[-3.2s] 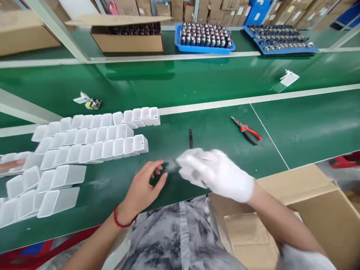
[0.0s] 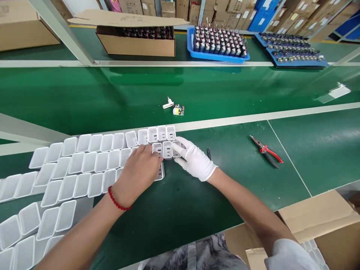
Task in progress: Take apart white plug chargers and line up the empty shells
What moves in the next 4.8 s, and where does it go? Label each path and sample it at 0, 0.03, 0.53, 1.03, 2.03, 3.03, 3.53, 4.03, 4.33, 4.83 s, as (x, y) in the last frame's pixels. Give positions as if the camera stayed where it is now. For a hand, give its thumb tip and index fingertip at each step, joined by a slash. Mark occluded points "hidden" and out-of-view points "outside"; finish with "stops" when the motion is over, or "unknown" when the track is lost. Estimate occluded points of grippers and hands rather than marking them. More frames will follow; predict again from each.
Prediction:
white charger shell: (159, 172) (160, 171) (155, 168) (182, 187) (188, 187) (186, 187) (187, 192) (187, 190) (187, 190) (188, 194)
charger circuit board with white plug cap: (175, 108) (175, 108) (175, 108) (199, 109) (161, 189) (169, 177) (170, 196) (179, 199) (181, 199) (187, 202)
left hand: (160, 157)/(155, 163) (159, 156)/(154, 162) (183, 160)/(187, 150) (182, 194)/(184, 176) (185, 194)/(186, 176) (185, 194)/(186, 176) (188, 205)/(184, 178) (180, 200)/(185, 181) (181, 200)/(185, 182) (185, 203)/(187, 184)
right hand: (177, 157)/(169, 145) (176, 156)/(169, 145) (200, 124)/(197, 117) (192, 113)/(195, 104) (190, 200)/(202, 162) (187, 199)/(191, 164) (186, 207)/(184, 177) (187, 207)/(185, 177) (188, 204)/(185, 177) (190, 204)/(185, 181)

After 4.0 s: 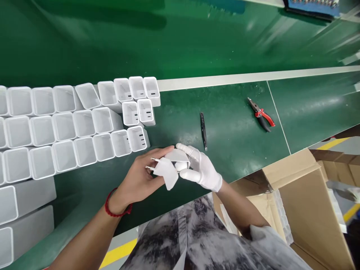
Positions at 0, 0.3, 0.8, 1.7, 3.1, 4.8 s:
white charger shell: (178, 159) (178, 159) (179, 165) (180, 163) (204, 139) hidden
charger circuit board with white plug cap: (169, 170) (172, 168) (181, 169) (168, 160) (201, 121) hidden
left hand: (171, 170)/(175, 149) (172, 169)/(176, 150) (176, 172)/(178, 152) (175, 163)/(177, 152) (171, 191)/(176, 179) unknown
right hand: (180, 175)/(175, 145) (180, 173)/(176, 145) (183, 172)/(176, 149) (178, 164)/(166, 150) (207, 130)/(190, 127) (287, 193)/(291, 192)

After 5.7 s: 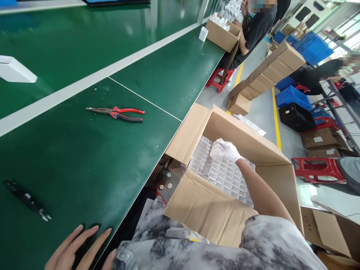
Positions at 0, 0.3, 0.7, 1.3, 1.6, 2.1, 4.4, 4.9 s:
row of four white charger shells: (218, 151) (183, 177) outside outside outside outside hidden hidden

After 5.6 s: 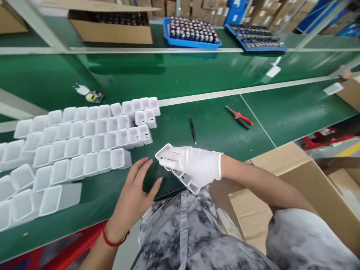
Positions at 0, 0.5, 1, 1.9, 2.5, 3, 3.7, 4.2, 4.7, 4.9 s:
row of four white charger shells: (183, 175) (176, 159) (180, 158) (182, 160) (175, 170) (116, 179) (100, 184) stops
white charger shell: (164, 154) (157, 146) (156, 151) (173, 137) (177, 145) (148, 172) (160, 150) (162, 150) (170, 155) (171, 157)
charger circuit board with white plug cap: (90, 94) (90, 94) (90, 94) (90, 94) (90, 94) (90, 94) (90, 94) (180, 81) (171, 114) (148, 135)
left hand: (160, 178)/(155, 161) (161, 163)/(156, 146) (163, 165)/(160, 154) (171, 164)/(173, 161) (179, 197)/(178, 193) (103, 203)/(91, 198) (166, 171)/(164, 150) (167, 159)/(160, 140) (174, 162)/(167, 146) (174, 164)/(169, 148)
right hand: (188, 180)/(160, 164) (200, 171)/(203, 145) (194, 169)/(194, 146) (191, 176)/(196, 140) (175, 144)/(175, 136) (150, 185)/(152, 158) (172, 144)/(173, 126) (183, 89)/(185, 79) (184, 123)/(185, 108) (175, 162)/(182, 128)

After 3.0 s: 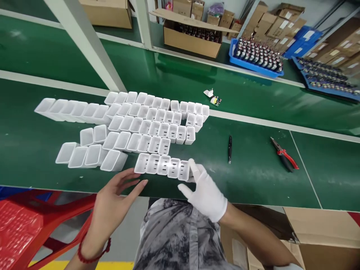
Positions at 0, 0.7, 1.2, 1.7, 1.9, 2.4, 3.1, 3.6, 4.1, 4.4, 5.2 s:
row of four white charger shells: (158, 165) (143, 164) stops
white charger shell: (184, 170) (204, 156) (203, 156) (208, 164) (208, 166) (207, 166) (207, 166) (209, 166) (208, 165) (208, 165) (212, 165)
charger circuit board with white plug cap: (213, 97) (213, 97) (235, 98) (241, 132) (221, 145) (214, 145) (214, 141) (216, 138) (215, 137) (213, 139) (215, 146)
left hand: (146, 182)/(135, 172) (202, 178)/(209, 158) (204, 166)/(203, 145) (208, 171)/(206, 154) (208, 174)/(207, 156) (208, 174)/(207, 156) (206, 175)/(207, 156) (206, 174)/(207, 157) (207, 173)/(207, 156) (207, 174)/(207, 157) (210, 170)/(213, 156)
right hand: (182, 184)/(189, 159) (213, 154)/(216, 137) (232, 105)/(236, 97) (236, 140)/(237, 126) (219, 174)/(231, 144) (214, 174)/(222, 146) (214, 176)/(216, 146) (215, 176)/(219, 145) (215, 175)/(220, 144) (214, 177)/(218, 145) (210, 172)/(207, 158)

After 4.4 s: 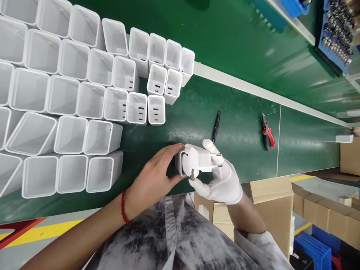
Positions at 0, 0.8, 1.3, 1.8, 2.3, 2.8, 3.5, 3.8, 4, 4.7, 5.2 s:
white charger shell: (183, 163) (190, 168) (193, 177) (194, 182) (193, 179) (191, 168) (176, 161) (185, 150) (179, 150) (176, 145) (184, 150)
charger circuit board with white plug cap: (195, 160) (198, 161) (198, 175) (196, 179) (193, 177) (192, 162) (173, 163) (164, 156) (152, 147) (166, 145) (178, 152)
left hand: (182, 170)/(184, 148) (186, 169)/(192, 153) (184, 176)/(185, 156) (188, 186)/(187, 163) (189, 183)/(182, 160) (192, 172)/(185, 154) (153, 195)/(156, 179) (147, 197)/(149, 182) (147, 196)/(149, 181) (175, 174)/(162, 142) (188, 163)/(178, 138)
right hand: (190, 181)/(203, 138) (185, 177)/(184, 151) (190, 191)/(187, 150) (197, 197)/(179, 164) (201, 190)/(179, 168) (193, 183)/(202, 153) (182, 171)/(173, 170) (194, 160)/(194, 148) (190, 157)/(188, 148) (180, 146)/(178, 139) (179, 152)/(176, 137)

